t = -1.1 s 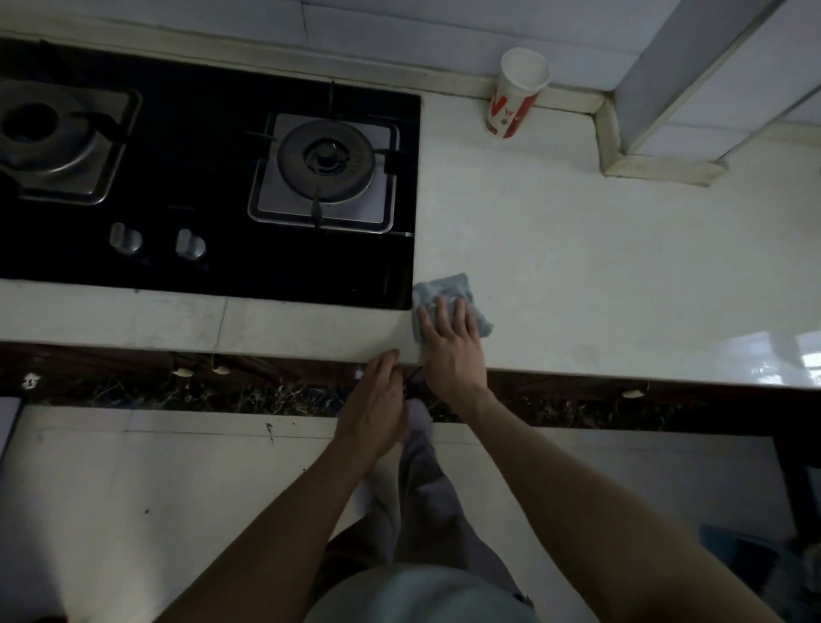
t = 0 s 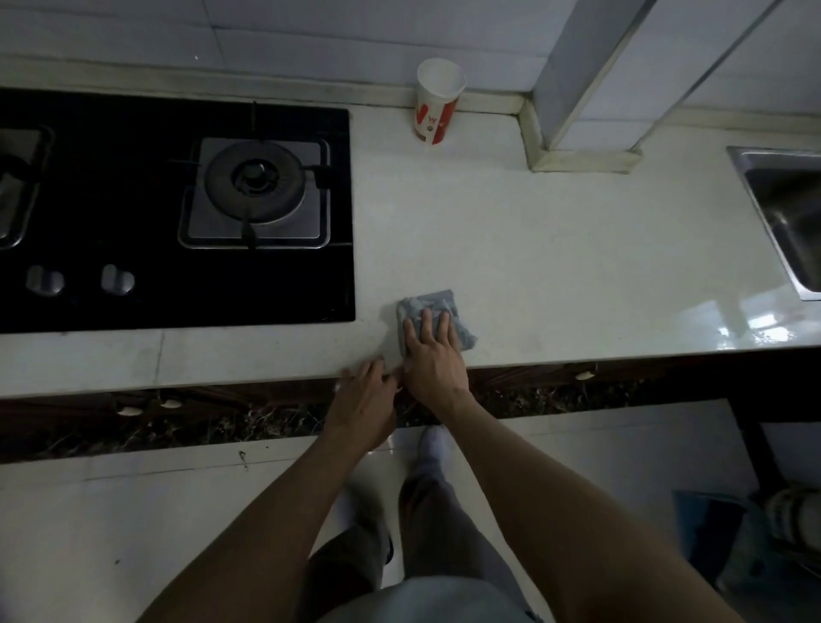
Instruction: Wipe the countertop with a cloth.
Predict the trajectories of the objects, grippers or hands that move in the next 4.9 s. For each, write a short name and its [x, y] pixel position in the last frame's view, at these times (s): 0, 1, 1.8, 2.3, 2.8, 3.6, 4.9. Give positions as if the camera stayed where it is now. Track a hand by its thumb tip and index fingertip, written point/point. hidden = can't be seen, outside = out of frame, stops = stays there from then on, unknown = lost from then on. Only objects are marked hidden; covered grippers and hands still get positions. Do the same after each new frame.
gray-blue cleaning cloth: [432, 321] [669, 250] [672, 225] [474, 225] [511, 285] [531, 259] [578, 241]
left hand: [388, 405]/[399, 368] [586, 339]/[592, 307] [559, 351]/[567, 313] [554, 347]/[550, 322] [551, 384]/[548, 363] [553, 362]/[547, 342] [607, 350]/[590, 322]
right hand: [399, 359]/[409, 311] [654, 268]/[655, 240] [639, 229]/[659, 214] [469, 270]/[454, 227] [523, 317]/[505, 307] [536, 298]/[513, 270] [588, 270]/[562, 259]

